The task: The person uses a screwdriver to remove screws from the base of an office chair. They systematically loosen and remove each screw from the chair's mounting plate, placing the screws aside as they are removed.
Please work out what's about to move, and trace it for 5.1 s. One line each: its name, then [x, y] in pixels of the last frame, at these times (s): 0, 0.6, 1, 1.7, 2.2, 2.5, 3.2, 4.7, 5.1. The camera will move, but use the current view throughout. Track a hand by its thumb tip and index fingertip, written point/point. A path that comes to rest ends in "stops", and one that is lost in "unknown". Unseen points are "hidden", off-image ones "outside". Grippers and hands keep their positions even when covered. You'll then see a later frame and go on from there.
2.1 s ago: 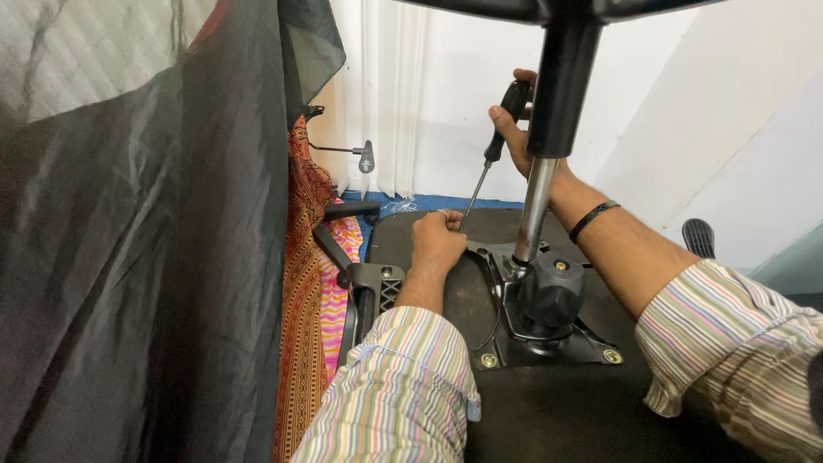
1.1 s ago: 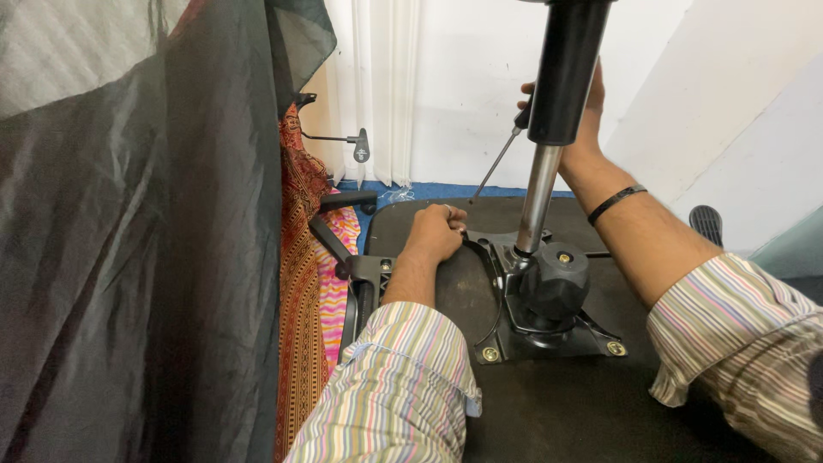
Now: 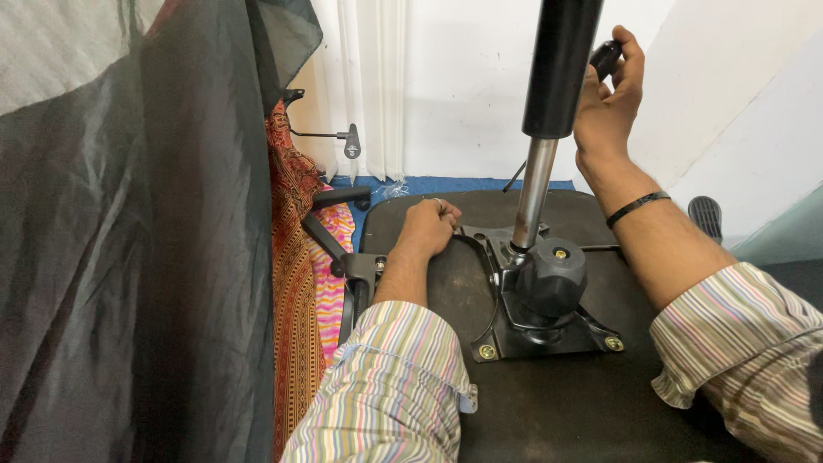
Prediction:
black-handled screwdriver: [588, 75] [590, 99] [510, 187] [514, 180] [520, 161] [517, 167] [504, 159] stops
brass-colored screw: [457, 229] [457, 231] hidden hidden hidden hidden [489, 192] [486, 197] [487, 190]
left hand: [450, 216]/[454, 216] [442, 204]/[448, 212] [464, 233]/[437, 221] [460, 220]/[445, 218] [507, 193]/[503, 198] [497, 199]/[497, 202] [480, 187]/[483, 174] [479, 178]/[475, 171] [481, 184]/[484, 173]
right hand: [584, 69]/[616, 29] [581, 85]/[618, 68] [539, 167]/[556, 151] [528, 202]/[532, 202] [514, 184]/[514, 191] [511, 188]/[511, 193] [493, 186]/[493, 189] [491, 199]/[488, 186] [490, 192]/[493, 189]

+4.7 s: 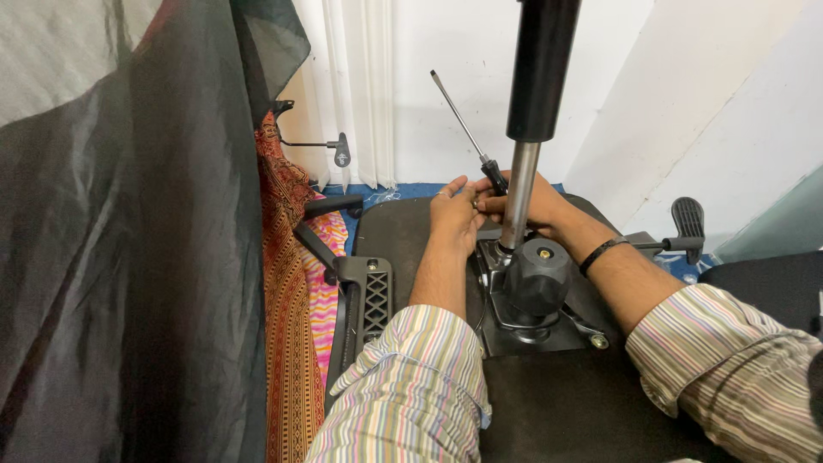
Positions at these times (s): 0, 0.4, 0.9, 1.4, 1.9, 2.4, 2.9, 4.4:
black-handled screwdriver: [490, 168] [496, 169] [473, 182] [470, 178] [465, 198] [516, 189] [550, 187] [487, 186]
left hand: [470, 184]/[466, 178] [472, 190]/[474, 180] [460, 191]/[458, 185] [468, 184]/[457, 180] [469, 186]/[473, 187] [546, 178]/[530, 183] [581, 181]/[565, 184] [475, 178]/[490, 174]
right hand: [481, 204]/[478, 192] [480, 198]/[482, 195] [481, 199]/[483, 167] [474, 198]/[475, 192] [533, 165]/[532, 167] [677, 159]/[676, 162] outside outside

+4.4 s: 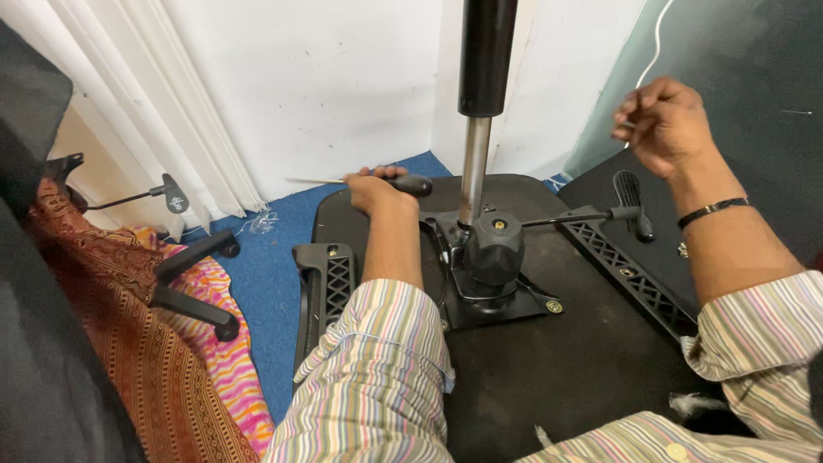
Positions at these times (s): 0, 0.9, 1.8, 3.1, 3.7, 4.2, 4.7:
black-handled screwdriver: [366, 181] [505, 53] [550, 148] [528, 166] [519, 169] [519, 168] [517, 184]
left hand: [351, 177]/[365, 168] [443, 88]/[447, 142] [525, 258]/[524, 239] [512, 278]/[509, 261] [511, 266]/[506, 261] [504, 275]/[503, 261] [516, 268]/[504, 258]
right hand: [641, 104]/[649, 104] outside [596, 16]/[571, 43] [541, 38]/[542, 54] [530, 50]/[531, 66] [522, 53]/[519, 66] [526, 56]/[510, 86]

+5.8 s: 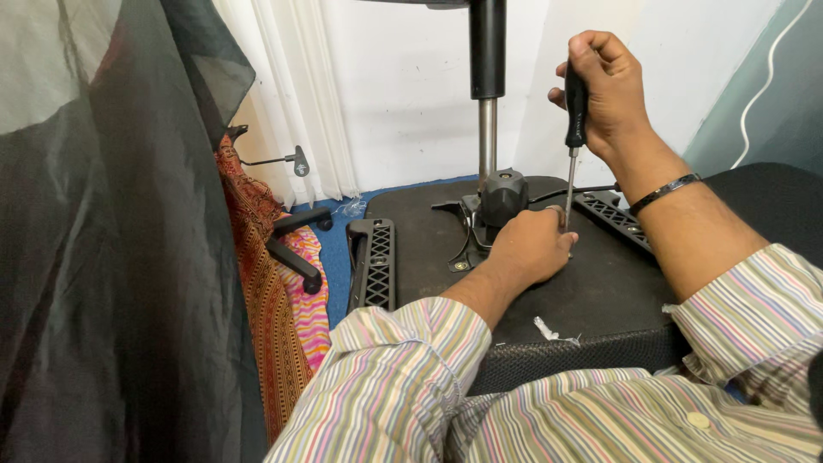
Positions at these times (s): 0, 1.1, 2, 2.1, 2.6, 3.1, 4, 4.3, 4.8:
left hand: [575, 235]/[559, 232] [474, 127]/[492, 154] [477, 128]/[490, 153] [477, 128]/[491, 153] [475, 128]/[489, 153] [473, 130]/[487, 154] [471, 130]/[485, 154] [466, 131]/[478, 153] [459, 131]/[473, 153]
right hand: [577, 41]/[574, 45] [585, 47]/[576, 37] [607, 51]/[590, 40] [594, 44]/[586, 36] [610, 42]/[580, 48] [639, 31]/[591, 56] [644, 30]/[602, 41] [604, 31]/[574, 35] [594, 38]/[581, 33]

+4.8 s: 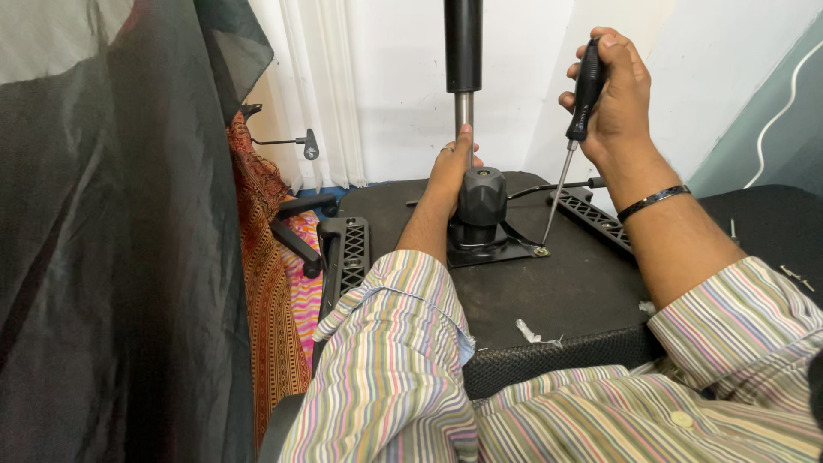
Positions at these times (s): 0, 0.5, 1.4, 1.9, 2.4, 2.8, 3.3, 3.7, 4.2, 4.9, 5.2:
black-handled screwdriver: [576, 132] [576, 134] [583, 133] [576, 136] [569, 140] [577, 140] [581, 139] [583, 137] [590, 136] stops
left hand: [465, 126]/[477, 150] [472, 127]/[484, 151] [482, 108]/[472, 109] [561, 222]/[566, 218] [554, 228]/[559, 218] [552, 216]/[565, 201] [567, 221]/[564, 212] [562, 231]/[560, 215] [563, 222]/[571, 225] [562, 214]/[569, 224] [563, 215]/[569, 224]
right hand: [605, 42]/[592, 36] [605, 47]/[599, 38] [611, 51]/[599, 39] [610, 37]/[591, 30] [594, 55]/[586, 36] [604, 49]/[588, 33] [603, 51]/[598, 27] [600, 51]/[603, 25] [621, 54]/[614, 31] [640, 55]/[622, 38] [638, 50]/[613, 40]

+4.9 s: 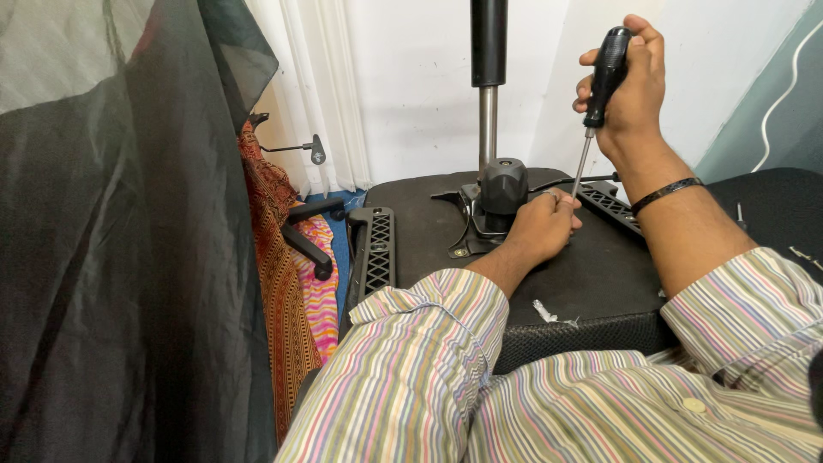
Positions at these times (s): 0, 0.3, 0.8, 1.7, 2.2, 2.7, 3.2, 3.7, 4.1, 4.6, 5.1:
left hand: [568, 198]/[575, 208] [569, 199]/[575, 208] [579, 201]/[573, 205] [576, 201]/[571, 203] [572, 206]/[574, 204] [573, 210]/[571, 210] [573, 202]/[576, 202] [566, 207]/[573, 195] [567, 205]/[575, 190] [574, 198]/[579, 198] [573, 204]/[571, 203]
right hand: [637, 41]/[620, 25] [636, 37]/[612, 29] [633, 38]/[611, 39] [625, 39]/[613, 34] [604, 40]/[608, 26] [626, 32]/[617, 30] [617, 29]/[611, 17] [618, 35]/[615, 24] [630, 33]/[617, 12] stops

